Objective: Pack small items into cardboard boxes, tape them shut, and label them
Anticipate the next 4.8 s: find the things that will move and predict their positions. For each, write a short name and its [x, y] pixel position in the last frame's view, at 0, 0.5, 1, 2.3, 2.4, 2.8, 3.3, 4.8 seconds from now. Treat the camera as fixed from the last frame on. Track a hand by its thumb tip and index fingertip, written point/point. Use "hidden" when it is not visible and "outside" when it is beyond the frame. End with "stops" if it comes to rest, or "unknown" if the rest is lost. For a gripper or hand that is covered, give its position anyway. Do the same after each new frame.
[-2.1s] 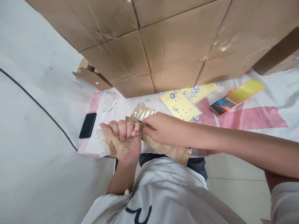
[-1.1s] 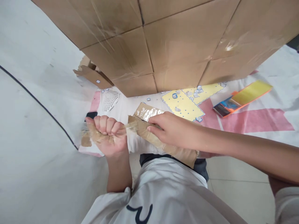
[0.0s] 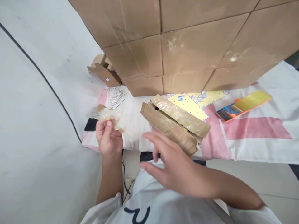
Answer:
crumpled strip of used packing tape: [108, 117] [113, 129] [130, 135] [136, 132] [136, 133] [135, 132] [134, 132] [97, 96]
left hand: [110, 121]/[109, 121] [90, 131]/[91, 132] [130, 135]/[131, 130] [134, 136]/[137, 134] [135, 138]/[138, 134] [132, 135]/[136, 133] [135, 136]/[136, 130] [99, 98]/[97, 99]
right hand: [143, 163]/[141, 139] [135, 138]/[135, 143] [134, 140]/[130, 136] [132, 133]/[132, 139] unknown

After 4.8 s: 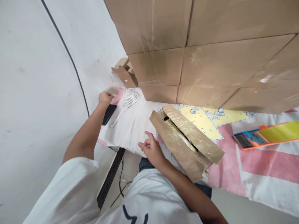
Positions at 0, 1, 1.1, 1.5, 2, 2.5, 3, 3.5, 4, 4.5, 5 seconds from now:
small cardboard box: [185, 141] [185, 141] [185, 141] [185, 141] [185, 144] [182, 147] [177, 146] [178, 143] [174, 144] [173, 141] [169, 141]
left hand: [115, 96]/[113, 97] [116, 98]/[115, 98] [115, 98]/[115, 98] [144, 120]/[149, 102] [160, 141]/[157, 146] [158, 149]/[165, 152] [151, 149]/[170, 142] [159, 157]/[166, 147] [181, 132]/[180, 127] [178, 126]/[173, 127] [165, 123]/[166, 129]
right hand: [138, 143]/[143, 133] [136, 145]/[139, 136] [136, 145]/[139, 144] [153, 179]/[160, 188] [213, 150]/[219, 133] [203, 155]/[196, 141] [205, 150]/[197, 147] [229, 148]/[233, 133] [202, 142]/[200, 132] [202, 139]/[196, 134] [195, 132]/[189, 129]

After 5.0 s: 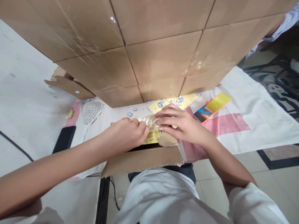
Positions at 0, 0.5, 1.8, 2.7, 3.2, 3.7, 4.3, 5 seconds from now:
small cardboard box: [144, 144] [143, 143] [144, 160] [145, 163] [144, 165] [149, 168] [147, 163] [144, 160]
left hand: [133, 129]/[137, 134] [136, 126]/[130, 131] [138, 147]/[126, 150] [127, 142]/[116, 149] [137, 144]/[139, 152] [141, 150]/[134, 160] [136, 142]/[138, 152] [144, 139]/[142, 145]
right hand: [161, 128]/[156, 127] [164, 124]/[167, 127] [143, 151]/[145, 160] [145, 160]/[147, 169] [140, 161]/[146, 168] [166, 156]/[167, 163] [146, 159]/[152, 172] [151, 157]/[160, 164]

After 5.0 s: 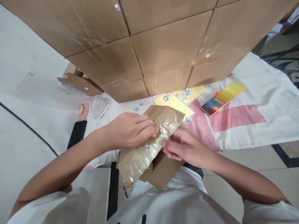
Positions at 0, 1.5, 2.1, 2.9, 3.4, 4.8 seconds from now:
small cardboard box: [152, 148] [154, 142] [154, 142] [157, 140] [148, 138] [141, 140]
torn scrap of used packing tape: hidden hidden hidden [156, 112] [138, 115] [103, 102]
left hand: [151, 128]/[150, 134] [153, 132]/[148, 120] [153, 122]/[148, 128] [150, 134]/[141, 124] [136, 121]/[124, 132] [108, 103]/[115, 112]
right hand: [159, 145]/[167, 152] [159, 133]/[166, 140] [160, 133]/[171, 138] [153, 137]/[168, 141] [145, 137]/[158, 140] [144, 141]/[159, 146]

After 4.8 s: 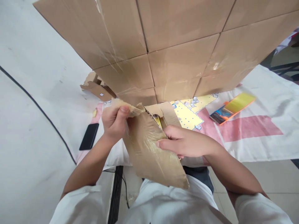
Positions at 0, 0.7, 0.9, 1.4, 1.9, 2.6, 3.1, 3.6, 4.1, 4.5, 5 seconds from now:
small cardboard box: [154, 143] [163, 137] [163, 137] [162, 133] [161, 132] [162, 136] [173, 137] [140, 123] [143, 124] [144, 128] [141, 123]
torn scrap of used packing tape: [127, 108] [87, 117] [86, 116] [90, 103] [94, 103] [93, 110] stops
left hand: [128, 109]/[132, 117] [84, 109]/[88, 116] [82, 107]/[87, 115] [95, 99]/[94, 101] [110, 99]/[104, 104] [167, 151]/[157, 125] [168, 147]/[159, 141] [122, 109]/[123, 104] [131, 116]/[130, 107] [129, 167]/[131, 128] [121, 138]/[114, 127]
right hand: [157, 145]/[171, 150] [167, 135]/[177, 139] [167, 132]/[177, 137] [165, 126]/[174, 132] [161, 126]/[171, 133] [164, 121]/[165, 138] [159, 134]/[168, 143] [236, 111]/[231, 120] [197, 107]/[194, 111] [172, 115]/[159, 117] [152, 109]/[153, 97]

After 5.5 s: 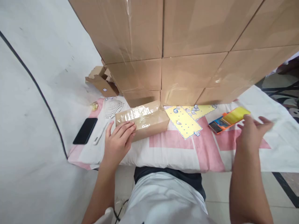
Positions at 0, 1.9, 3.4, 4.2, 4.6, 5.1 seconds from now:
orange tape dispenser with yellow roll: [229, 120] [199, 119] [227, 129] [223, 124] stops
short piece of fresh clear tape: hidden [198, 131] [189, 143] [175, 148] [181, 139] [147, 113]
left hand: [133, 134]/[139, 127] [204, 133]/[199, 131] [185, 138]/[184, 141] [175, 151]/[171, 157] [145, 138]/[140, 125] [144, 129]/[140, 115]
right hand: [218, 108]/[213, 109] [216, 105]/[197, 113] [242, 113]/[222, 120] [181, 151]/[180, 157] [185, 142]/[189, 150] [149, 110]/[152, 112]

